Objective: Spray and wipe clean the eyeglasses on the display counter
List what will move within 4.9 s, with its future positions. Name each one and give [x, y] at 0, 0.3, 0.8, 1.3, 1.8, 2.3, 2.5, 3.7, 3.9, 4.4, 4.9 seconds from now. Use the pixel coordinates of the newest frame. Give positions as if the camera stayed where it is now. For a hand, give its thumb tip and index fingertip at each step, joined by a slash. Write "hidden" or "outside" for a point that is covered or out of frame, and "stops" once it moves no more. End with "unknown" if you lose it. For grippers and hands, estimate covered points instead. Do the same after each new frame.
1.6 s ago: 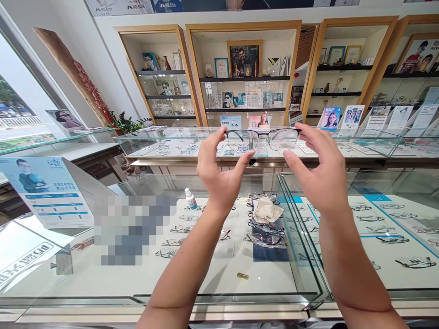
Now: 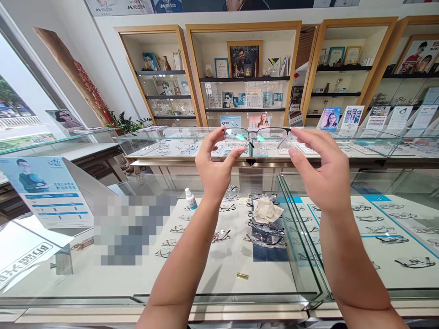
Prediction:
black thin-framed eyeglasses: [255, 138] [255, 139] [257, 141] [259, 140] [258, 141] [268, 146] [268, 146] [257, 157] [269, 149] [257, 151] [242, 189]
left hand: [245, 148]/[225, 128] [245, 148]/[226, 129] [248, 149]/[229, 132] [251, 152]/[225, 127] [246, 157]/[223, 126] [257, 159]/[227, 130] [257, 161]/[231, 131] [260, 174]/[250, 136] [257, 155]/[246, 144] [264, 154]/[257, 161] [239, 190]/[237, 194]
right hand: [293, 150]/[286, 131] [293, 150]/[287, 131] [288, 149]/[286, 137] [291, 143]/[286, 130] [298, 140]/[290, 133] [311, 133]/[297, 138] [310, 134]/[297, 138] [269, 166]/[268, 168] [273, 154]/[274, 158] [263, 162]/[258, 165] [273, 162]/[308, 176]

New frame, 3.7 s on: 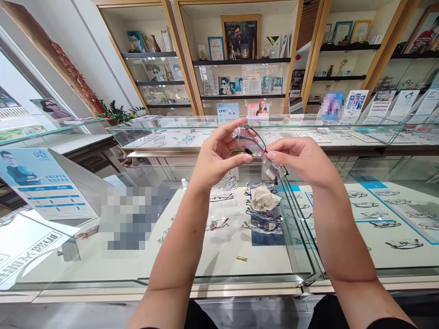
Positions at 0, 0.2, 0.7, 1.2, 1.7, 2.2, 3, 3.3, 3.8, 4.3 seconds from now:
black thin-framed eyeglasses: [252, 144] [265, 136] [252, 139] [239, 179] [220, 202] [218, 207] [222, 184] [235, 168] [251, 180] [252, 180]
left hand: [255, 162]/[244, 122] [252, 143]/[240, 131] [259, 141]/[252, 149] [236, 180]/[234, 183] [209, 208]/[213, 209] [212, 213]/[215, 211] [217, 188]/[217, 189] [237, 169]/[234, 171] [251, 180]/[248, 182] [254, 184]/[250, 185]
right hand: [264, 154]/[264, 157] [270, 142]/[270, 146] [258, 150]/[253, 153] [269, 150]/[305, 164] [260, 165]/[294, 172] [253, 174]/[287, 179] [252, 162]/[292, 180] [255, 174]/[270, 187] [253, 183]/[254, 182] [252, 186]/[257, 187]

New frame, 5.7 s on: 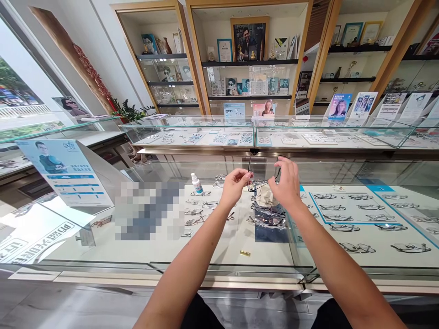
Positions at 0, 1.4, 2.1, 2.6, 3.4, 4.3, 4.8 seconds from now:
black thin-framed eyeglasses: [262, 183] [264, 178] [264, 178] [269, 173] [257, 179] [265, 170] [273, 165]
small white spray bottle with blue label: [197, 184] [197, 184] [195, 183] [232, 170] [240, 180] [250, 180] [200, 172]
left hand: [252, 173]/[249, 176] [222, 167]/[204, 161] [208, 173]/[199, 176] [240, 166]/[239, 168] [242, 167]/[246, 180] [249, 174]/[249, 183] [207, 176]/[203, 172]
right hand: [275, 177]/[274, 168] [263, 180]/[257, 176] [265, 180]/[258, 176] [268, 176]/[263, 174] [256, 187]/[250, 187] [264, 176]/[259, 173] [271, 172]/[267, 168]

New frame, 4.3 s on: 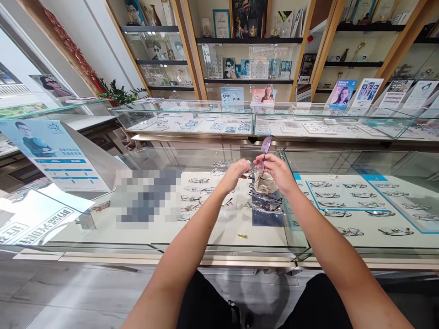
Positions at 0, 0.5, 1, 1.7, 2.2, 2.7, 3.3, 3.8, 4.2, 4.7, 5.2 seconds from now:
black thin-framed eyeglasses: [263, 156] [272, 152] [275, 151] [278, 149] [275, 150] [269, 152] [266, 154] [263, 155] [262, 156] [264, 157] [267, 155]
small white spray bottle with blue label: [248, 166] [197, 158] [196, 165] [200, 168] stops
beige cleaning cloth: [265, 184] [265, 184] [265, 184] [270, 183] [263, 176] [251, 169] [259, 172] [262, 179] [261, 180] [266, 175] [266, 172]
left hand: [248, 161]/[247, 170] [204, 163]/[200, 159] [206, 171]/[195, 163] [264, 179]/[253, 179] [251, 161]/[250, 169] [246, 154]/[246, 159] [254, 159]/[251, 167] [260, 163]/[249, 165] [263, 168]/[259, 174] [268, 176]/[265, 174] [270, 172]/[266, 170]
right hand: [263, 163]/[257, 160] [270, 158]/[266, 155] [273, 156]/[268, 153] [276, 153]/[271, 150] [273, 155]/[268, 153] [268, 158]/[261, 157] [262, 159]/[257, 156] [259, 163]/[253, 159] [260, 164]/[254, 161] [264, 158]/[259, 163] [266, 157]/[260, 160]

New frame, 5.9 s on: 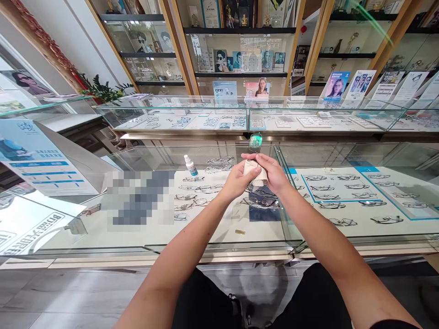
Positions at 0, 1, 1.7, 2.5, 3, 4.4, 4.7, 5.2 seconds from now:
left hand: [263, 168]/[258, 169] [254, 160]/[254, 170] [259, 166]/[257, 173] [261, 171]/[256, 172] [264, 184]/[261, 165] [262, 166]/[256, 171] [254, 158]/[252, 172] [246, 153]/[251, 163]
right hand: [255, 155]/[248, 158] [250, 162]/[246, 158] [256, 155]/[250, 160] [254, 162]/[246, 166] [256, 157]/[252, 163] [255, 155]/[247, 159] [254, 157]/[249, 159] [262, 152]/[260, 157]

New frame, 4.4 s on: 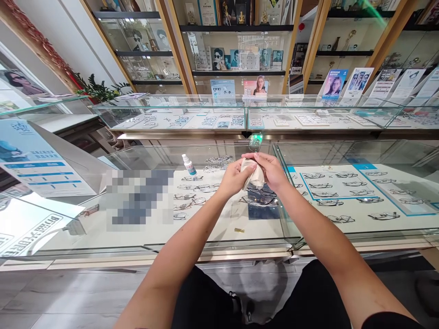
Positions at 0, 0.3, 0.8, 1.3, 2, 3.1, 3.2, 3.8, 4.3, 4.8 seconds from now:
black thin-framed eyeglasses: [254, 153] [253, 152] [259, 150] [249, 166] [249, 163] [249, 166] [249, 166] [246, 164] [243, 167] [247, 164]
beige cleaning cloth: [253, 174] [252, 172] [246, 164] [244, 164] [243, 161] [243, 166] [243, 166] [240, 165] [239, 168] [242, 164]
left hand: [260, 164]/[254, 170] [252, 157]/[250, 170] [244, 152]/[249, 161] [238, 150]/[246, 162] [249, 165]/[247, 157] [239, 151]/[245, 161] [240, 154]/[245, 160] [250, 161]/[245, 156] [241, 152]/[238, 163] [239, 155]/[243, 158]
right hand: [253, 154]/[244, 157] [252, 155]/[247, 158] [259, 151]/[258, 155] [248, 166]/[248, 171] [248, 164]/[249, 169] [246, 164]/[250, 170] [248, 162]/[250, 169] [246, 165]/[247, 171] [241, 171]/[242, 176] [247, 163]/[249, 169]

